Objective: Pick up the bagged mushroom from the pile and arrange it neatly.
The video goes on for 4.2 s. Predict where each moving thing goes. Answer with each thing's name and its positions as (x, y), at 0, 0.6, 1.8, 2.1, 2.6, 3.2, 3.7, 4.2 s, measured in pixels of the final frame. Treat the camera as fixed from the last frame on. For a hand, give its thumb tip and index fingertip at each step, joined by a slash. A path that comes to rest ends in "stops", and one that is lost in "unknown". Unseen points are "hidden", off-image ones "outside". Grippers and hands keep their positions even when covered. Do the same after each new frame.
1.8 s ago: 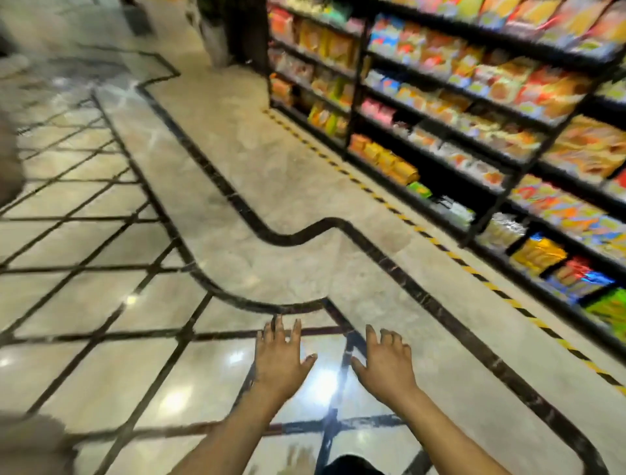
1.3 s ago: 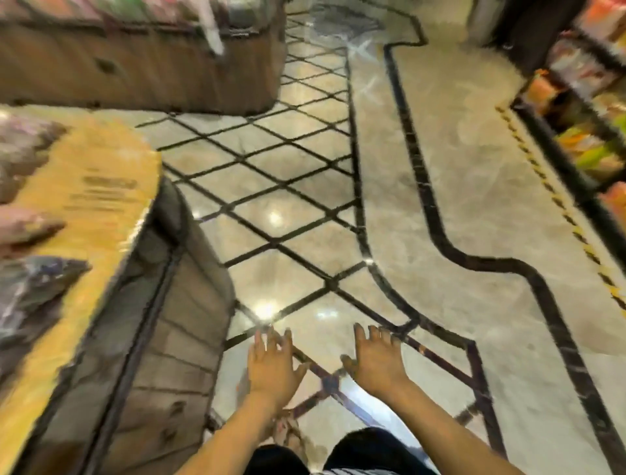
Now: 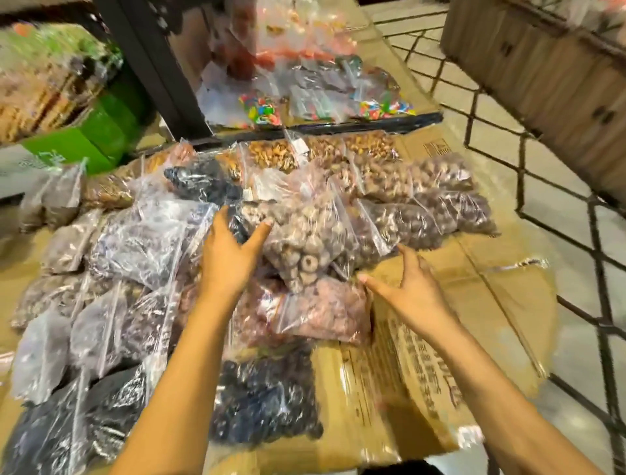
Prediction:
clear bag of mushrooms: (305, 238) (302, 235) outside outside outside outside outside outside
clear bag of mushrooms: hidden hidden outside outside outside outside (17, 253) (16, 259)
left hand: (270, 220)/(228, 203) (284, 214)/(261, 229) outside outside outside outside (2, 256)/(20, 229) outside/(48, 233)
right hand: (360, 273)/(398, 241) (311, 230)/(323, 222) outside outside outside outside outside outside

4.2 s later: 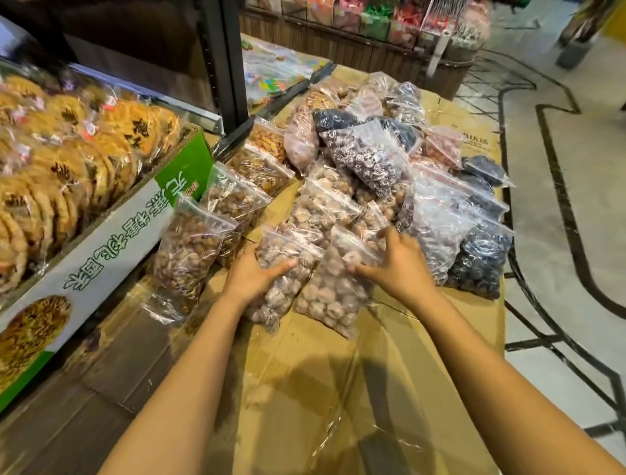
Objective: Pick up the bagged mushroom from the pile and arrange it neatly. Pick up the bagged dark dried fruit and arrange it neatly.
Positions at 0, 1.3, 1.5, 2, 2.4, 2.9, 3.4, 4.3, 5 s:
bag of dark purple dried fruit: (367, 155) (367, 155) (367, 155) (367, 155) (367, 155) (367, 155) (391, 154) (449, 119) (490, 166)
bag of dark purple dried fruit: (360, 136) (360, 136) (360, 136) (360, 136) (360, 136) (360, 136) (360, 136) (369, 145) (389, 143)
left hand: (297, 261)/(265, 243) (328, 317)/(286, 288) (370, 380)/(325, 344) (473, 366)/(423, 330) (423, 263)/(369, 251) (404, 152)/(352, 147) (412, 131)/(352, 162) (384, 146)/(347, 121) (407, 142)/(380, 136)
right hand: (345, 268)/(376, 239) (387, 340)/(421, 309) (410, 371)/(432, 328) (513, 357)/(519, 313) (470, 239)/(472, 210) (415, 148)/(413, 139) (408, 125)/(408, 125) (474, 96)/(446, 115) (509, 146)/(478, 156)

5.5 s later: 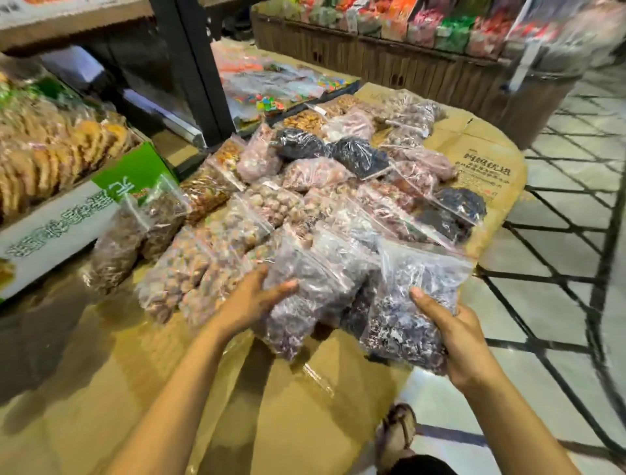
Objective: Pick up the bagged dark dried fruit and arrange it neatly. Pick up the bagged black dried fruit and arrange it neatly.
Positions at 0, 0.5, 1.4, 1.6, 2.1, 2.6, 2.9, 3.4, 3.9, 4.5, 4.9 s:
bag of dark purple dried fruit: (416, 306) (424, 331) (279, 338) (271, 341) (271, 336) (289, 331) (273, 342) stops
bag of dark purple dried fruit: (301, 292) (315, 309) (320, 288) (314, 295) (309, 292) (315, 285) (309, 297) stops
left hand: (304, 283)/(294, 274) (311, 297)/(278, 283) (258, 334)/(254, 346) (248, 325)/(244, 321) (281, 373)/(235, 313) (301, 371)/(255, 310) (295, 382)/(250, 324) (329, 307)/(265, 274) (454, 235)/(398, 216) (365, 153)/(316, 141) (314, 122)/(297, 160)
right hand: (409, 293)/(411, 285) (418, 327)/(418, 314) (337, 302)/(348, 298) (340, 297)/(346, 303) (330, 282)/(336, 287) (338, 286)/(341, 290) (363, 294)/(364, 298) (412, 253)/(413, 239) (496, 225)/(497, 210) (408, 155)/(405, 142) (363, 147)/(370, 154)

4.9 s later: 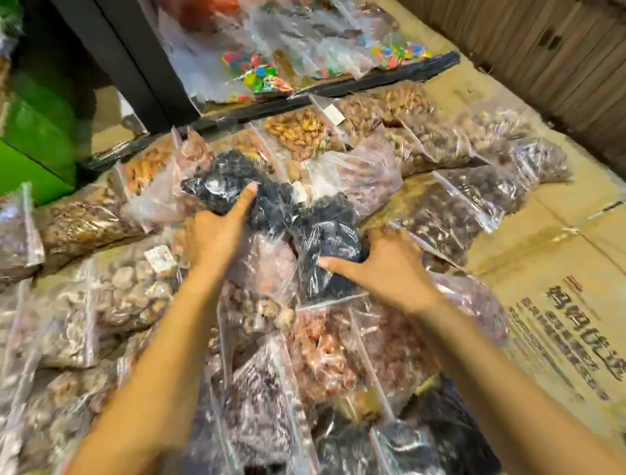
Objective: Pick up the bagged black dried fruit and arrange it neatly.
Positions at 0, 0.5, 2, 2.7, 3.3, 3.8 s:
bag of black dried fruit: (238, 191) (232, 182) outside (412, 471) outside (583, 415)
bag of black dried fruit: (328, 247) (321, 249) (530, 399) (528, 413) (514, 415) (503, 417)
left hand: (252, 176)/(232, 216) (264, 177)/(199, 195) outside outside/(356, 439) outside outside/(566, 406)
right hand: (320, 260)/(361, 244) (311, 259)/(348, 244) (550, 426)/(570, 380) (561, 439)/(571, 415) outside outside

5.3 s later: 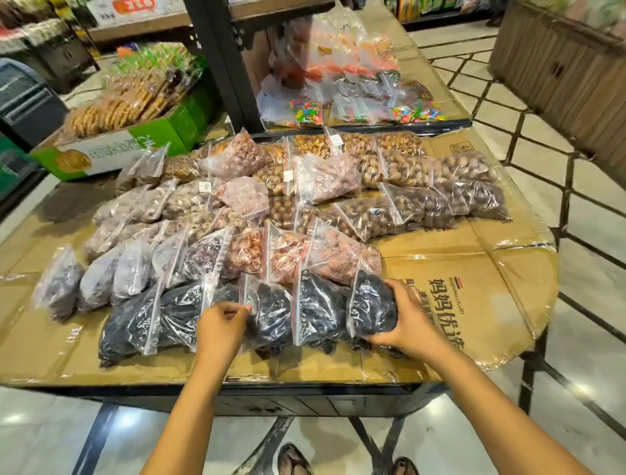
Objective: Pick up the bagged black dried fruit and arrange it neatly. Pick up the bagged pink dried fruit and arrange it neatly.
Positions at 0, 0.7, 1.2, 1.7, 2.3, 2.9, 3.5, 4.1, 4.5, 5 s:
bag of black dried fruit: (372, 307) (375, 313) (386, 322) stops
bag of pink dried fruit: (243, 196) (243, 196) (243, 196) (243, 196) (243, 196) (243, 196) (250, 203) (247, 199) (215, 165) (306, 262)
bag of pink dried fruit: (327, 177) (327, 177) (327, 177) (327, 177) (327, 177) (324, 183) (328, 187) (332, 185) (341, 154) (375, 249)
bag of pink dried fruit: (342, 255) (342, 255) (332, 249) (336, 254) (328, 249) (331, 243) stops
left hand: (250, 301)/(250, 315) (236, 253)/(230, 258) (279, 240)/(276, 252) (267, 220)/(268, 225) (263, 229)/(263, 236) (297, 208)/(260, 204) (256, 175)/(239, 182) (254, 172)/(234, 179) (204, 136)/(162, 140) (292, 227)/(250, 255)
right hand: (359, 341)/(380, 279) (349, 319)/(373, 257) (310, 272)/(345, 236) (327, 283)/(345, 239) (335, 272)/(339, 236) (330, 194)/(340, 163) (330, 199)/(348, 180) (331, 197)/(353, 183) (334, 169)/(347, 159) (374, 249)/(383, 244)

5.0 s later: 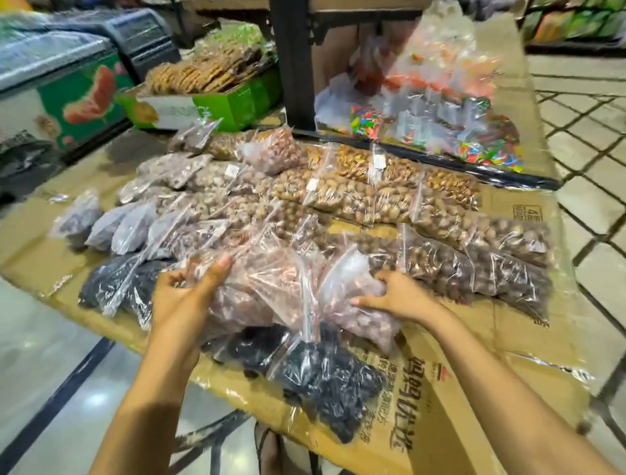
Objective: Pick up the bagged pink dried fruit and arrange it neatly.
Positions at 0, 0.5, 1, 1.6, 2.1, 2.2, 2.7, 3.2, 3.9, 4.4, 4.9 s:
bag of pink dried fruit: (259, 289) (295, 305) (311, 317) (335, 310) (398, 326) (422, 324) (412, 292) (439, 291) (398, 315) (401, 319) (349, 301)
bag of pink dried fruit: (357, 297) (366, 296) (370, 298) hidden hidden hidden hidden (370, 310) (344, 301) (346, 299) (304, 279)
left hand: (231, 255)/(202, 262) (268, 270)/(235, 280) (293, 285)/(255, 290) (316, 299)/(274, 296) (392, 366)/(333, 282) (440, 394)/(386, 291) (456, 330)/(409, 305) (365, 298)/(337, 265) (326, 292)/(318, 308) (327, 288)/(320, 299) (253, 200)/(234, 174)
right hand: (350, 299)/(369, 295) (362, 342)/(373, 288) (363, 342)/(372, 281) (395, 307)/(387, 316) (428, 288)/(425, 289) (448, 282)/(444, 283) (428, 391)/(460, 285) (432, 350)/(452, 297) (415, 368)/(415, 303) (412, 370)/(416, 299) (297, 226)/(329, 194)

